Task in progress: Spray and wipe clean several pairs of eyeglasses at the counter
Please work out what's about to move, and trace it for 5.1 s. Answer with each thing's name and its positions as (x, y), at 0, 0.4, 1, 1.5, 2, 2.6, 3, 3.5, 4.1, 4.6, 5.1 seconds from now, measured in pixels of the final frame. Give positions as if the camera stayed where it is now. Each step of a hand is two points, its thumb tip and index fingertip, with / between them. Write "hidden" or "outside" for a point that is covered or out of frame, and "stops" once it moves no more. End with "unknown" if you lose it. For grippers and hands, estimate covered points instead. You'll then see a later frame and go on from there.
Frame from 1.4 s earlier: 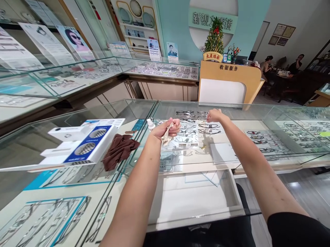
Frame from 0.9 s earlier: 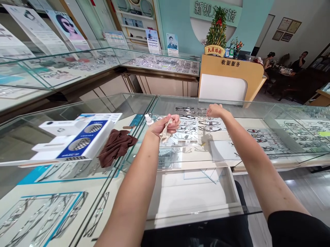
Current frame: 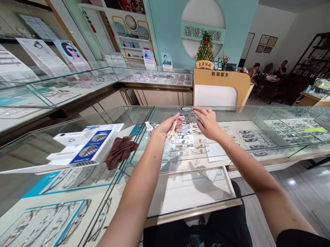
beige cleaning cloth: (172, 130) (182, 156) (183, 160) (183, 157) (183, 156) (177, 140) (174, 138) (192, 148) (192, 147) (190, 144) (172, 141)
thin black-rimmed eyeglasses with tag: (189, 111) (189, 134) (184, 143) (194, 144) (197, 142) (201, 139) (206, 133) (201, 141) (211, 129) (207, 123) (214, 125)
left hand: (182, 112)/(180, 120) (194, 134)/(191, 138) (191, 143)/(188, 145) (197, 145)/(191, 143) (197, 144)/(192, 144) (185, 135)/(181, 137) (178, 131)/(178, 129) (197, 143)/(200, 139) (197, 140)/(196, 142) (195, 138)/(195, 135) (177, 129)/(176, 128)
right hand: (198, 119)/(190, 112) (197, 141)/(190, 130) (195, 150)/(185, 139) (196, 141)/(197, 145) (198, 141)/(199, 144) (201, 139)/(204, 141) (207, 132)/(208, 134) (202, 137)/(203, 139) (211, 128)/(212, 130) (210, 121)/(211, 123) (212, 123)/(215, 126)

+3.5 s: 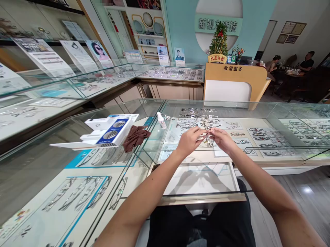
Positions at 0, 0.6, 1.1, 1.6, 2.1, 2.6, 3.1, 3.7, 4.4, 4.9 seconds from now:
beige cleaning cloth: (199, 138) (198, 137) (196, 134) (180, 130) (194, 137) stops
small white spray bottle: (162, 121) (162, 121) (162, 121) (162, 121) (163, 119) (185, 126) (187, 129) (191, 130) (168, 120) (160, 121)
thin black-rimmed eyeglasses with tag: (208, 134) (219, 122) (215, 117) (222, 119) (210, 129) (208, 132) (204, 133) (205, 132) (209, 132) (209, 132)
left hand: (205, 136)/(207, 133) (204, 133)/(203, 135) (202, 131)/(202, 129) (186, 122)/(185, 121) (168, 122)/(165, 121) (176, 111)/(187, 125) (183, 116)/(189, 135) (191, 120)/(193, 135) (171, 116)/(172, 122) (165, 126)/(162, 122)
right hand: (210, 129)/(210, 133) (219, 121)/(220, 124) (218, 114)/(219, 117) (221, 116)/(223, 121) (210, 124)/(213, 128) (207, 126)/(209, 130) (204, 129)/(207, 134) (205, 130)/(207, 134) (209, 125)/(212, 130) (209, 125)/(212, 129)

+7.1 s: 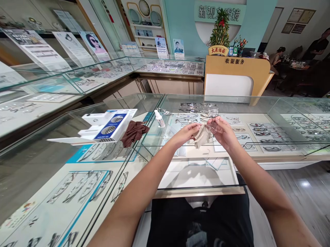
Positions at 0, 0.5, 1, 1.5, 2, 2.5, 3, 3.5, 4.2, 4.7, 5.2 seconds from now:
beige cleaning cloth: (202, 136) (205, 132) (203, 135) (207, 132) (205, 136) (204, 134) (203, 138) (204, 135) (204, 140) (203, 138) (203, 138)
thin black-rimmed eyeglasses with tag: (212, 125) (217, 120) (211, 125) (211, 124) (209, 126) (206, 127) (207, 127) (206, 127) (208, 130) (206, 128) (209, 126)
left hand: (203, 127)/(203, 127) (202, 126)/(205, 127) (200, 121)/(202, 129) (205, 128)/(207, 127) (213, 134)/(208, 132) (213, 131)/(207, 131) (206, 126)/(206, 133) (214, 133)/(209, 131) (209, 131)/(206, 136) (210, 127)/(206, 134) (202, 124)/(204, 130)
right hand: (214, 117)/(215, 121) (220, 113)/(220, 117) (212, 118)/(213, 123) (211, 119)/(212, 124) (209, 122)/(211, 127) (207, 123)/(208, 127) (209, 121)/(208, 124) (207, 123)/(207, 127) (209, 123)/(210, 126) (207, 124)/(207, 127) (212, 121)/(213, 124)

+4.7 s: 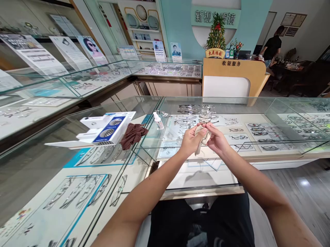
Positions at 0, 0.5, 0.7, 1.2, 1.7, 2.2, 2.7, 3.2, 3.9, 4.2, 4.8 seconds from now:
beige cleaning cloth: (201, 138) (202, 138) (196, 131) (195, 135) (193, 138) (195, 133) (195, 137) (191, 138) (179, 98) (182, 101) (164, 97)
thin black-rimmed eyeglasses with tag: (204, 129) (207, 127) (206, 128) (202, 133) (199, 136) (200, 133) (201, 134) (196, 137) (199, 99) (210, 102) (201, 91)
left hand: (208, 128)/(205, 134) (201, 124)/(202, 131) (191, 118)/(195, 124) (196, 122)/(199, 127) (199, 123)/(195, 130) (204, 131)/(197, 127) (196, 122)/(194, 130) (194, 118)/(190, 129) (199, 101)/(189, 91) (208, 109)/(200, 84) (197, 103)/(182, 77)
right hand: (205, 125)/(205, 128) (210, 121)/(211, 125) (208, 124)/(210, 127) (201, 132)/(203, 134) (198, 136)/(199, 138) (200, 134)/(201, 135) (201, 133)/(201, 135) (196, 135)/(195, 138) (209, 99)/(211, 105) (214, 97)/(217, 106) (212, 106)/(216, 85)

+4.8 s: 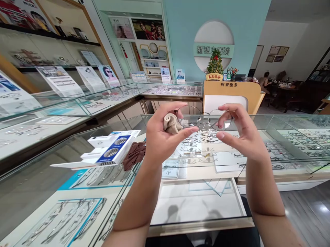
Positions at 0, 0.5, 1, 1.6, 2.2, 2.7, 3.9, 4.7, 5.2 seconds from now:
beige cleaning cloth: (172, 123) (169, 124) (166, 125) (165, 124) (167, 127) (164, 123) (167, 123) (168, 119) (169, 122)
thin black-rimmed eyeglasses with tag: (204, 118) (202, 115) (200, 111) (199, 112) (198, 112) (200, 111) (201, 110) stops
left hand: (200, 128)/(187, 107) (196, 123)/(183, 106) (196, 125)/(179, 103) (196, 127)/(179, 105) (197, 126)/(181, 104) (191, 124)/(177, 103) (193, 123)/(178, 104) (190, 117)/(179, 100) (194, 120)/(173, 99)
right hand: (214, 131)/(217, 112) (215, 124)/(219, 105) (217, 122)/(217, 104) (218, 122)/(217, 106) (217, 121)/(217, 107) (218, 121)/(220, 105) (218, 119)/(218, 104) (217, 122)/(223, 103) (215, 122)/(220, 102)

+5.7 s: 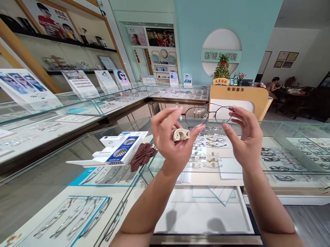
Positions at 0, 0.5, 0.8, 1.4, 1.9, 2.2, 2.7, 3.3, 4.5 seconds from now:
beige cleaning cloth: (180, 134) (177, 131) (179, 132) (179, 132) (178, 132) (179, 131) (180, 131) (177, 130) (192, 154)
thin black-rimmed eyeglasses with tag: (208, 115) (209, 115) (210, 117) (210, 119) (211, 120) (211, 120) (212, 118) (210, 118) (212, 139)
left hand: (204, 126)/(184, 110) (201, 126)/(177, 106) (203, 128)/(181, 108) (202, 128)/(181, 107) (201, 125)/(181, 106) (203, 126)/(183, 107) (206, 128)/(185, 107) (205, 129)/(184, 113) (203, 127)/(204, 130)
right hand: (223, 125)/(230, 107) (234, 123)/(235, 110) (241, 118)/(236, 112) (243, 118)/(238, 114) (239, 120)/(237, 116) (239, 120)/(234, 117) (239, 118)/(235, 118) (233, 116)/(230, 121) (210, 137)/(202, 128)

